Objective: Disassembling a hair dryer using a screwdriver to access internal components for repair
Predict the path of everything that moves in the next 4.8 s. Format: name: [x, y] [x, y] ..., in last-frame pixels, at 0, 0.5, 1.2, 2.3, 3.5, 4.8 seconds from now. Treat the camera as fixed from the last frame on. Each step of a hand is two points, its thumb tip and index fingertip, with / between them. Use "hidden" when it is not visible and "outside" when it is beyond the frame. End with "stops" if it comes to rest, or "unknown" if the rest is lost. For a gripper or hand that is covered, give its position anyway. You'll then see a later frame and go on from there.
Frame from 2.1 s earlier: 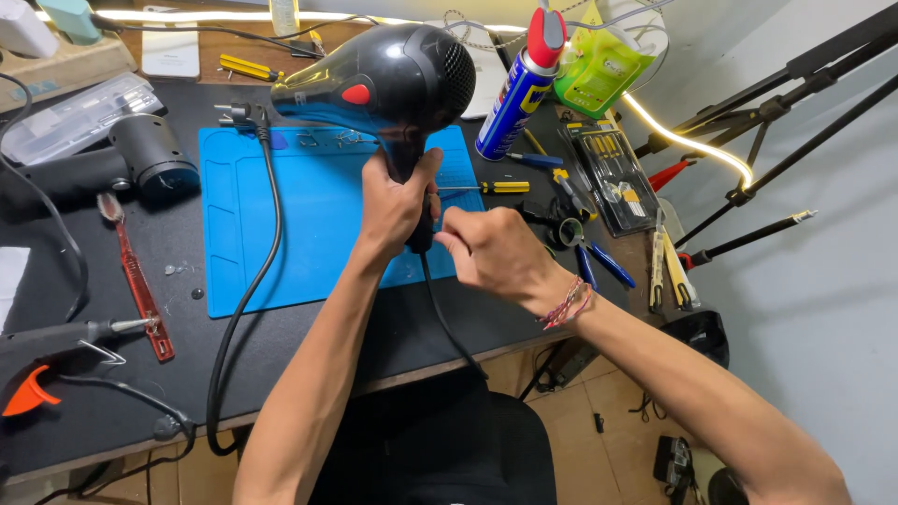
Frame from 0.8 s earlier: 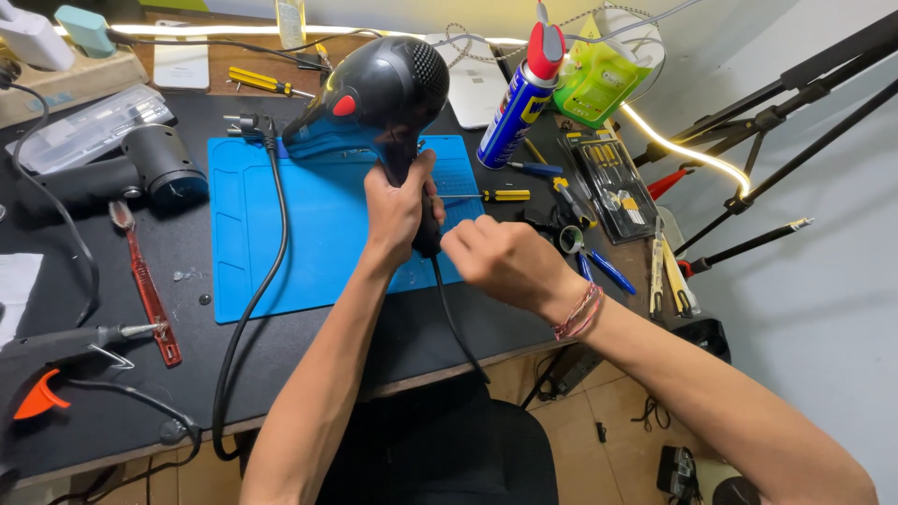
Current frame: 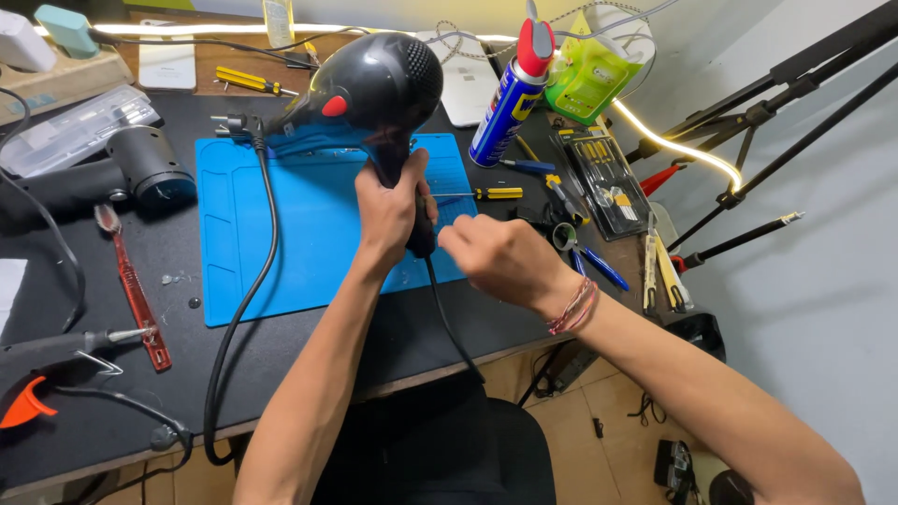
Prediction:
black hair dryer with red buttons: [379, 119] [391, 129] [393, 124] [389, 124] [394, 128] [405, 133]
small metal screwdriver: [437, 241] [438, 242] [448, 187] [427, 173] [434, 174] [435, 182]
left hand: [423, 151]/[422, 187] [436, 161]/[426, 177] [384, 147]/[428, 175] [389, 150]/[422, 181] [398, 157]/[429, 187] [411, 161]/[431, 194]
right hand: [467, 234]/[460, 243] [439, 238]/[447, 252] [456, 192]/[442, 180] [442, 168]/[447, 181] [443, 174]/[461, 182] [466, 175]/[470, 192]

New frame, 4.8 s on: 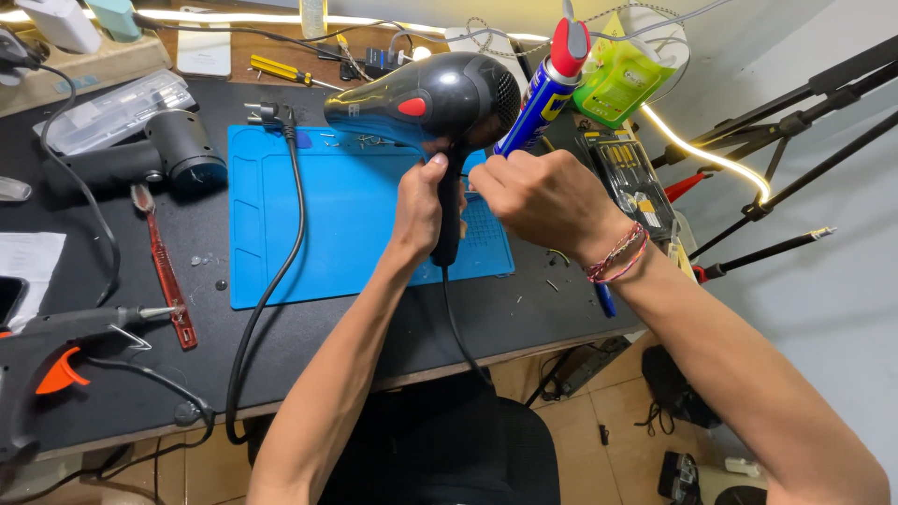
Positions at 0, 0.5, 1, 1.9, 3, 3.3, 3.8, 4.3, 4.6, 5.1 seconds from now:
black hair dryer with red buttons: [438, 126] [441, 125] [440, 123] [440, 125] [437, 126] [438, 120] [455, 129] [458, 127] [461, 128] [446, 120]
small metal screwdriver: [467, 177] [469, 176] [474, 175] [465, 178] [472, 175] [471, 174] [483, 181] [483, 183] [486, 182] [471, 178]
left hand: [443, 155]/[459, 188] [446, 151]/[466, 191] [441, 149]/[461, 191] [442, 152]/[460, 194] [466, 163]/[464, 193] [436, 154]/[458, 160] [457, 163]/[467, 165] [458, 159]/[468, 175] [461, 158]/[472, 173] [442, 152]/[457, 174]
right hand: [499, 171]/[501, 188] [497, 176]/[499, 185] [484, 181]/[492, 182] [482, 181]/[484, 181] [477, 172]/[490, 188] [484, 176]/[488, 188] [493, 183]/[501, 194] [510, 180]/[508, 191] [491, 176]/[498, 196] [489, 179]/[491, 180]

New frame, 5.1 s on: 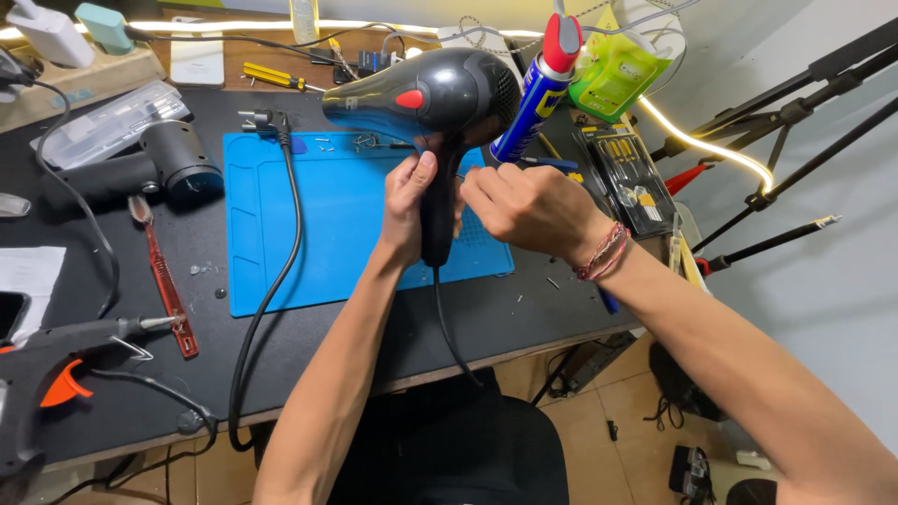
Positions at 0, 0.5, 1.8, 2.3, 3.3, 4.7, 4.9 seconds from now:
left hand: [431, 153]/[447, 174] [438, 158]/[456, 173] [455, 165]/[460, 185] [444, 171]/[457, 181] [449, 172]/[459, 178] [454, 177]/[458, 188] [456, 179]/[457, 189]
right hand: [478, 179]/[480, 180] [476, 178]/[490, 195] [478, 185]/[501, 201] [477, 182]/[490, 190] [483, 180]/[492, 193] [476, 181]/[496, 200] [479, 178]/[487, 197]

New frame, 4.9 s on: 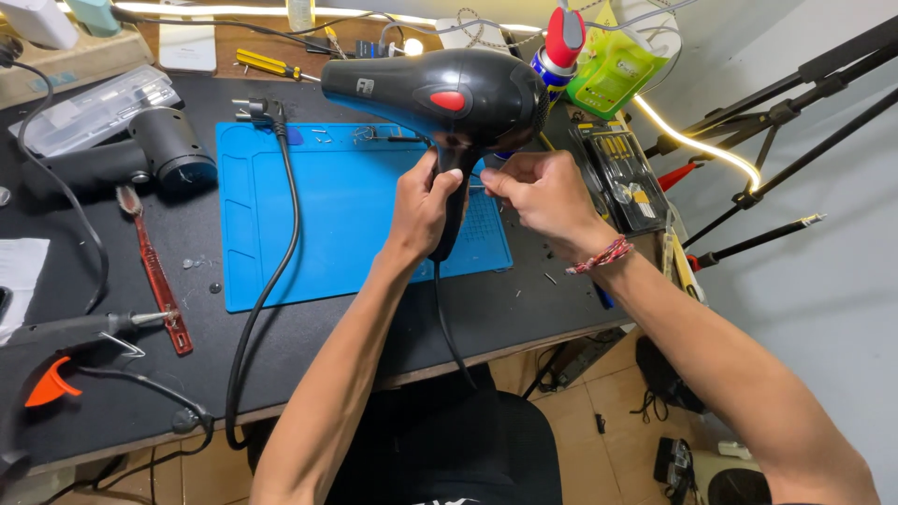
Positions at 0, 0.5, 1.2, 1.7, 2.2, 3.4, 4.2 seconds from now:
black hair dryer with red buttons: [449, 121] [451, 115] [455, 118] [424, 100] stops
small metal screwdriver: [480, 174] [479, 176] [480, 172] [467, 226] [461, 230] [460, 230] [472, 241]
left hand: [458, 172]/[459, 182] [460, 168]/[466, 178] [463, 168]/[466, 179] [428, 141]/[449, 148] [429, 141]/[447, 147] [429, 150]/[442, 158] [445, 156]/[455, 165]
right hand: [482, 171]/[490, 191] [498, 179]/[504, 183] [484, 173]/[492, 204] [475, 226]/[469, 231] [478, 232]/[472, 234] [480, 225]/[489, 240] [473, 242]/[482, 259]

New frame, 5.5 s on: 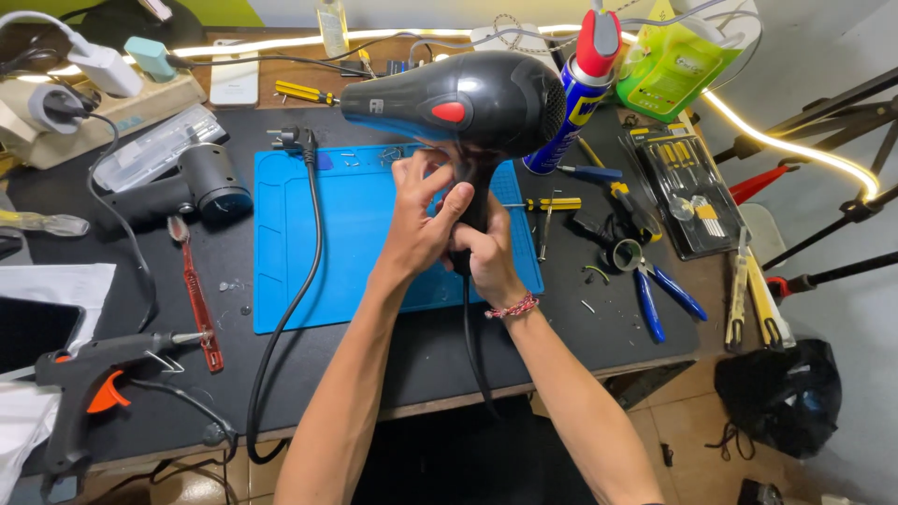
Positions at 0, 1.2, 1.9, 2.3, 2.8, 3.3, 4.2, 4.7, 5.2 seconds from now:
black hair dryer with red buttons: [466, 129] [475, 154] [479, 157] [487, 161] [491, 155] [508, 161] [506, 176] [523, 179] [530, 181]
left hand: [469, 186]/[468, 187] [446, 165]/[457, 160] [457, 170]/[464, 167] [454, 166]/[466, 160] [460, 183]/[456, 146] [445, 313]/[440, 306] [409, 332]/[404, 321] [415, 311]/[409, 310] [424, 315]/[415, 312]
right hand: [450, 237]/[447, 211] [471, 260]/[457, 206] [469, 235]/[457, 215] [473, 239]/[468, 213] [491, 232]/[480, 219] [474, 225]/[480, 233] [454, 224]/[465, 236] [464, 223]/[476, 235] [468, 228]/[481, 237]

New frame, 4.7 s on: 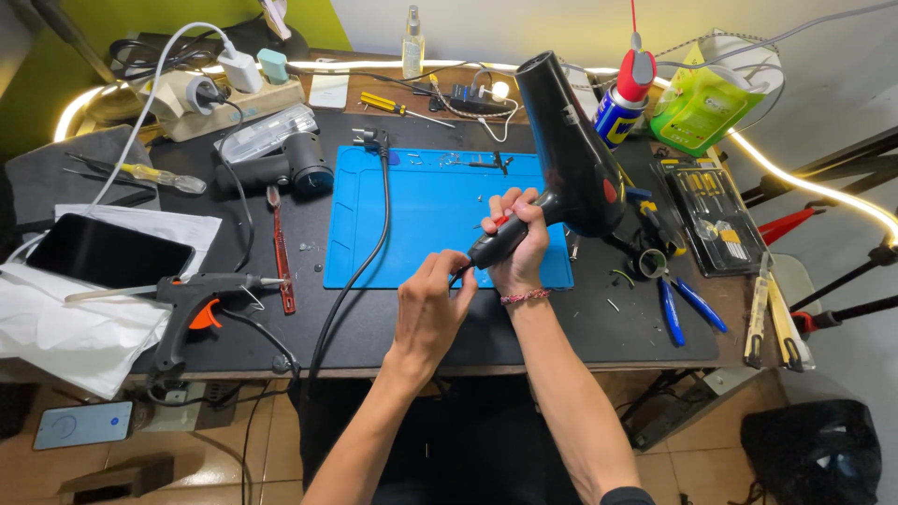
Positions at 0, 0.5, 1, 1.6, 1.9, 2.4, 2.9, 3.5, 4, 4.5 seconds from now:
black hair dryer with red buttons: [568, 170] [574, 170] [563, 157] [489, 147] [492, 135] [488, 133] [540, 112] [552, 116] [539, 117] [512, 118]
left hand: [468, 269]/[464, 266] [475, 274]/[468, 272] [481, 287]/[471, 274] [501, 230]/[473, 196] [502, 214]/[494, 180] [514, 213]/[497, 200] [518, 203]/[518, 197] [522, 250]/[524, 207] [510, 248]/[501, 250] [479, 238]/[479, 234]
right hand: [516, 202]/[524, 215] [519, 205]/[528, 215] [514, 203]/[520, 213] [494, 174]/[475, 193] [488, 157]/[472, 185] [491, 165]/[494, 178] [547, 143]/[502, 153] [560, 145]/[512, 148] [550, 142]/[510, 141] [513, 145]/[495, 167]

